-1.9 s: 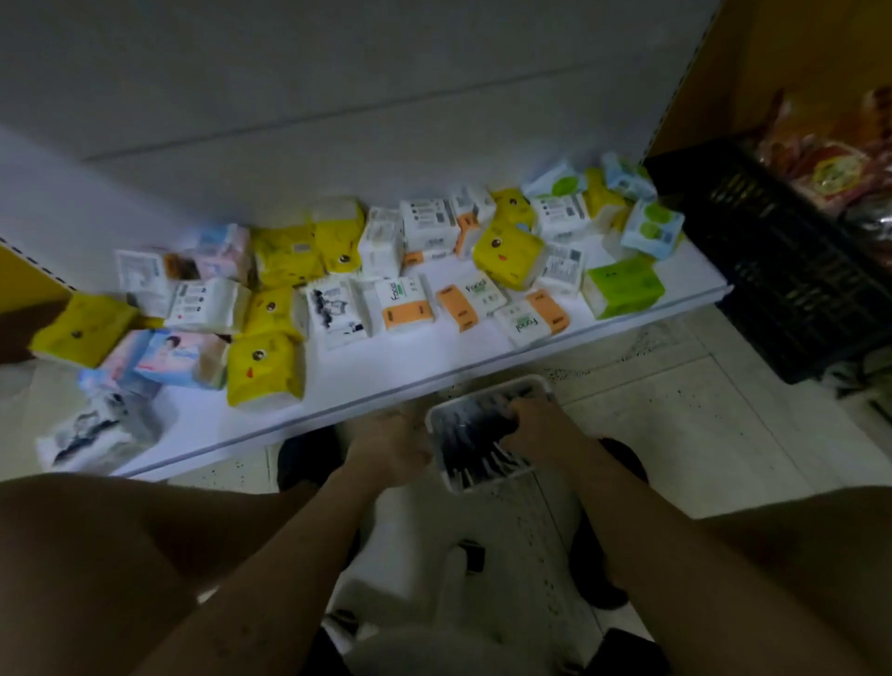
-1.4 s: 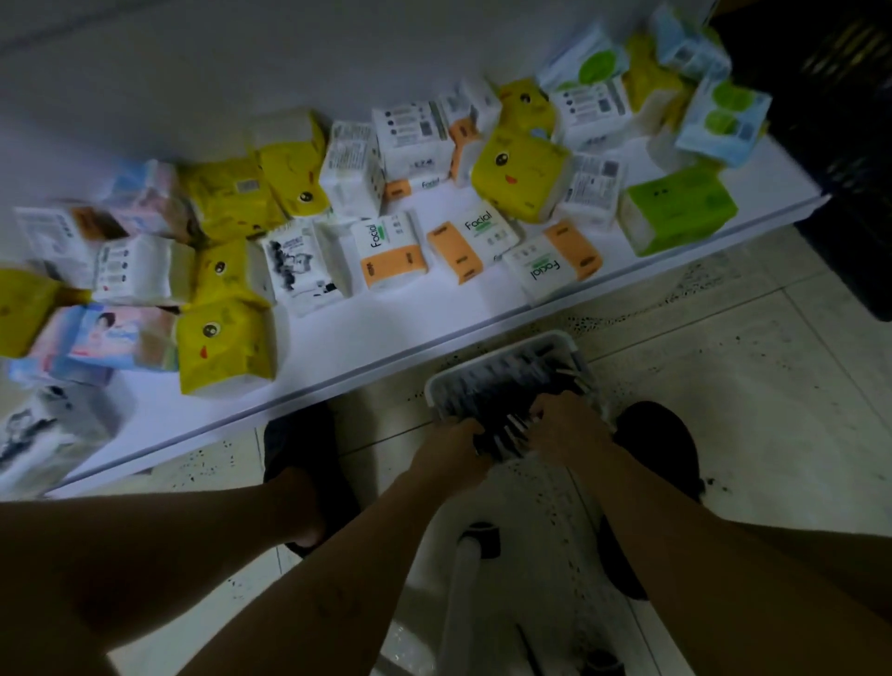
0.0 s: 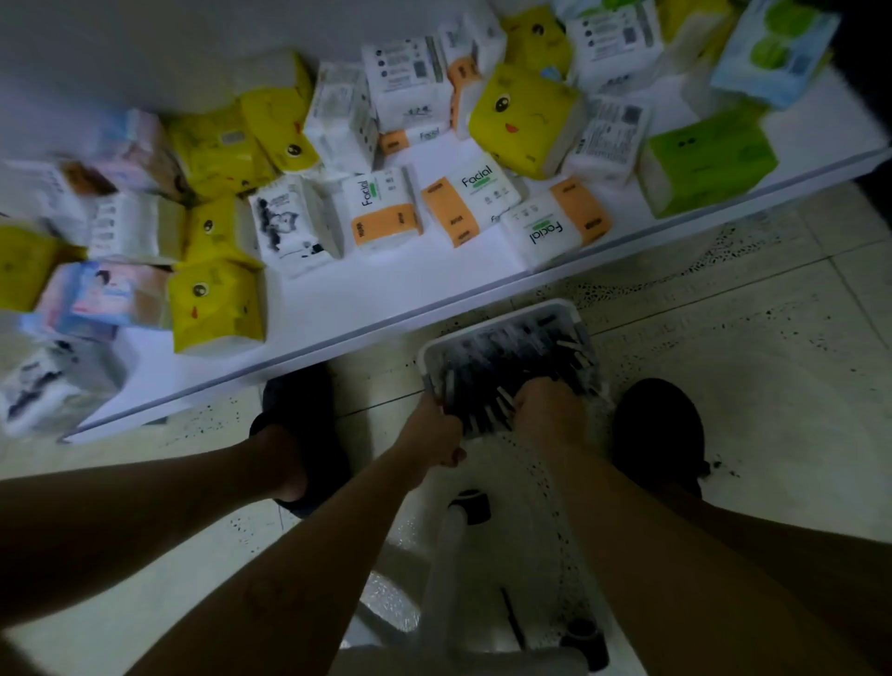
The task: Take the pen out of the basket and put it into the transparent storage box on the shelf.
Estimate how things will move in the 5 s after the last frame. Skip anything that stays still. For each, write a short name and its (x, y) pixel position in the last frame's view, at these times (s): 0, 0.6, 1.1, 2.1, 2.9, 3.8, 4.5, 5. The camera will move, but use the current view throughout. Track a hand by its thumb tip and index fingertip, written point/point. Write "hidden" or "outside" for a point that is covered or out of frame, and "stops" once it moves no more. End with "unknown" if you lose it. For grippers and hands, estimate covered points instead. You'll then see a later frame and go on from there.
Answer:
black pen with clear cap: hidden (381, 412) (169, 272) hidden hidden hidden hidden hidden
left hand: (464, 421)/(455, 400) (369, 448)/(385, 440) (178, 318)/(201, 316) unknown
right hand: (526, 406)/(525, 413) (495, 395)/(504, 435) (365, 323)/(330, 326) unknown

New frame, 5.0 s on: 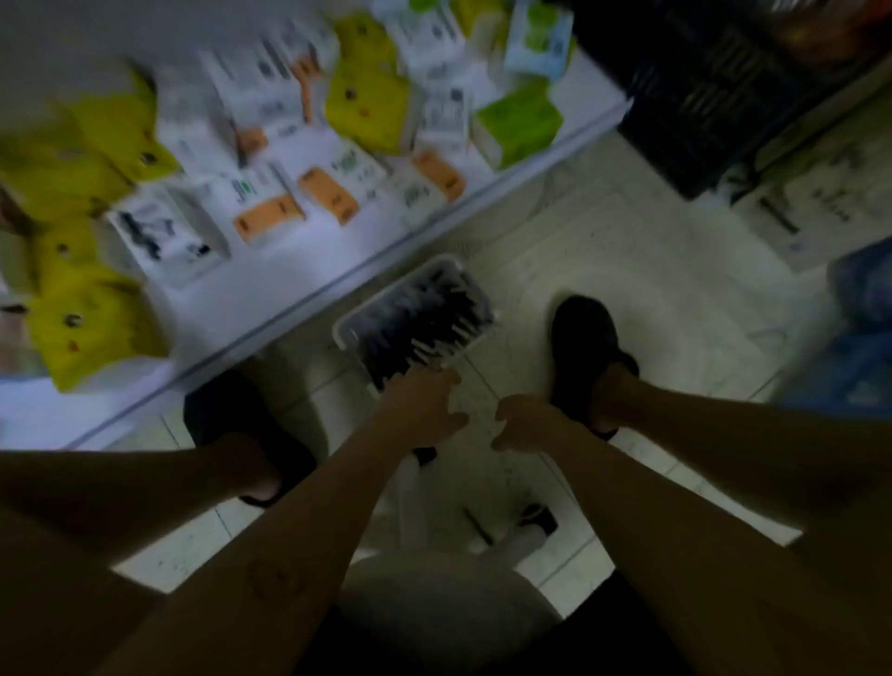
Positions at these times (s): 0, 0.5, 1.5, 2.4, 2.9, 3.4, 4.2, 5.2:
black pen with clear cap: (478, 525) (481, 486) (487, 410) (461, 348) (430, 272) hidden hidden hidden
left hand: (471, 409)/(458, 369) (463, 471)/(459, 446) (428, 367)/(431, 361) (405, 370)/(403, 372) (344, 263)/(363, 285) unknown
right hand: (493, 443)/(500, 419) (459, 510)/(479, 496) (487, 380)/(474, 380) (452, 367)/(453, 363) (418, 278)/(415, 276) unknown

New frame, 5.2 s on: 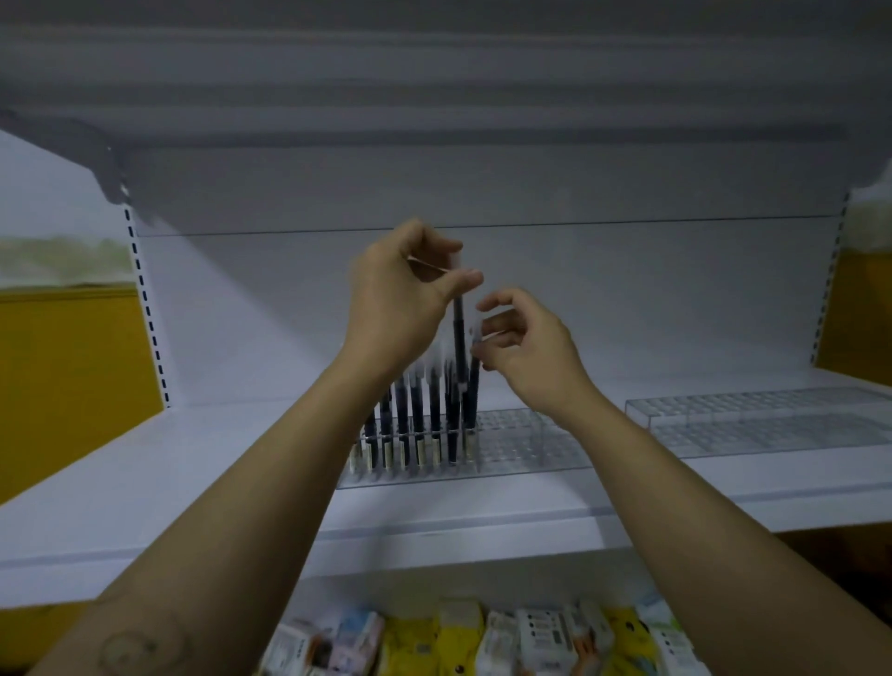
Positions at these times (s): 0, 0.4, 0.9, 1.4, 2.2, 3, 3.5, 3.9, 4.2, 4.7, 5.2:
black pen with clear cap: (472, 387) (467, 407) (467, 407) (467, 407) hidden hidden hidden hidden hidden hidden hidden
black pen with clear cap: (459, 328) (461, 302) (489, 352) (479, 382) hidden hidden hidden hidden hidden hidden (476, 396)
left hand: (481, 270)/(460, 253) (461, 238)/(437, 226) (498, 327)/(481, 289) (470, 348)/(468, 328) (519, 443)/(519, 384) outside outside outside outside outside outside
right hand: (474, 344)/(476, 312) (477, 361)/(469, 333) (489, 334)/(491, 330) (473, 367)/(479, 369) (521, 443)/(531, 385) outside outside outside outside outside (696, 670)/(708, 642)

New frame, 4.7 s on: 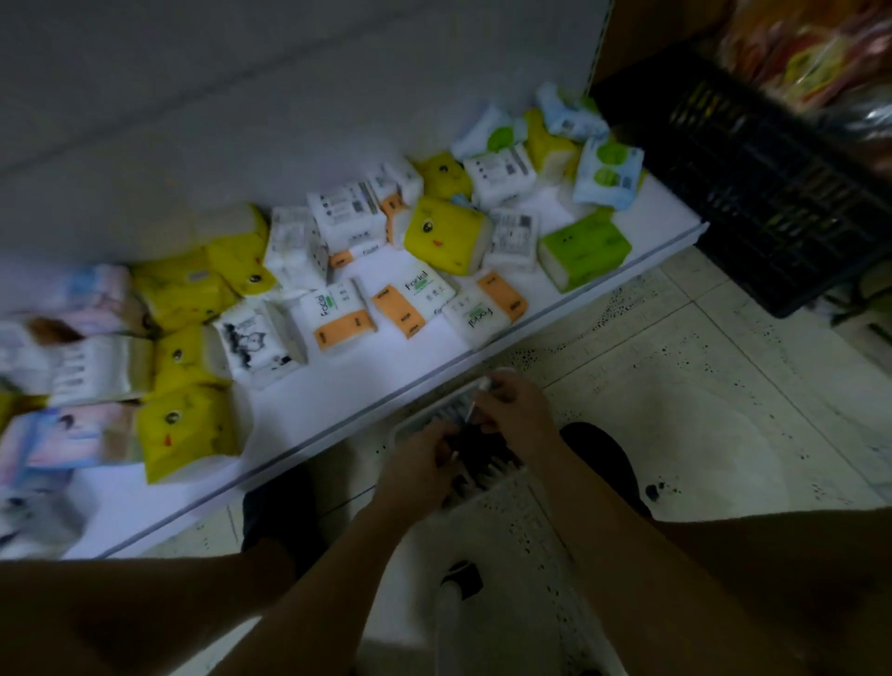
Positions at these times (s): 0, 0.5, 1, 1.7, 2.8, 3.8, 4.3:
black pen with clear cap: (470, 415) (334, 91) hidden hidden hidden hidden hidden
left hand: (458, 454)/(462, 427) (325, 145)/(326, 200) unknown
right hand: (476, 397)/(480, 377) outside unknown

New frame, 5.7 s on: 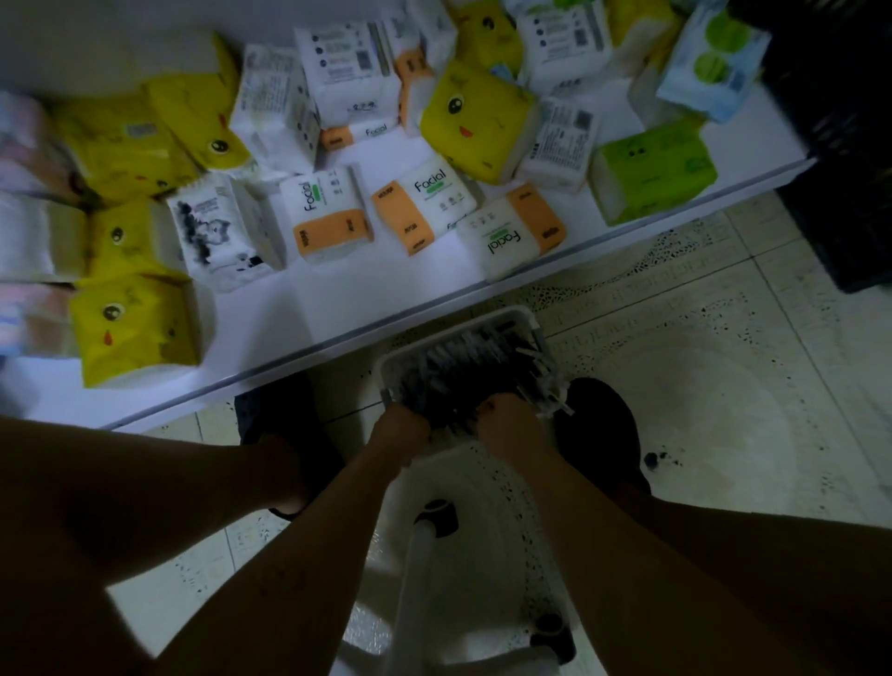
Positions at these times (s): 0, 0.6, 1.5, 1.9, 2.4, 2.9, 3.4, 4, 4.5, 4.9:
left hand: (419, 420)/(422, 423) (310, 348)/(322, 341) unknown
right hand: (475, 419)/(480, 425) (427, 367)/(411, 383) unknown

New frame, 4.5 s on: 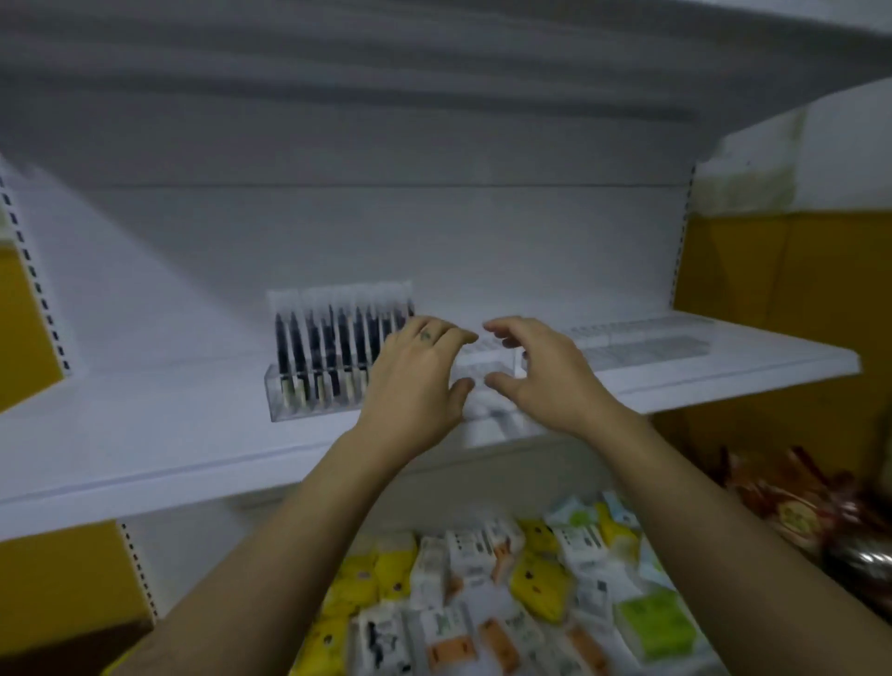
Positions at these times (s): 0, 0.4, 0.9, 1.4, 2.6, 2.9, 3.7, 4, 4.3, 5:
black pen with clear cap: hidden hidden hidden hidden hidden outside (473, 403) (437, 294) (420, 260) (411, 292)
black pen with clear cap: hidden hidden hidden hidden hidden outside (515, 439) (488, 352) (451, 305) (421, 306)
left hand: (470, 380)/(470, 336) (586, 562)/(580, 518) outside outside outside outside (475, 387)/(490, 390) (440, 277)/(454, 280) (431, 229)/(435, 197) (420, 247)/(418, 229)
right hand: (483, 373)/(482, 322) (595, 561)/(596, 511) outside outside outside outside (512, 441)/(492, 446) (478, 347)/(473, 356) (444, 302)/(450, 262) (421, 277)/(422, 240)

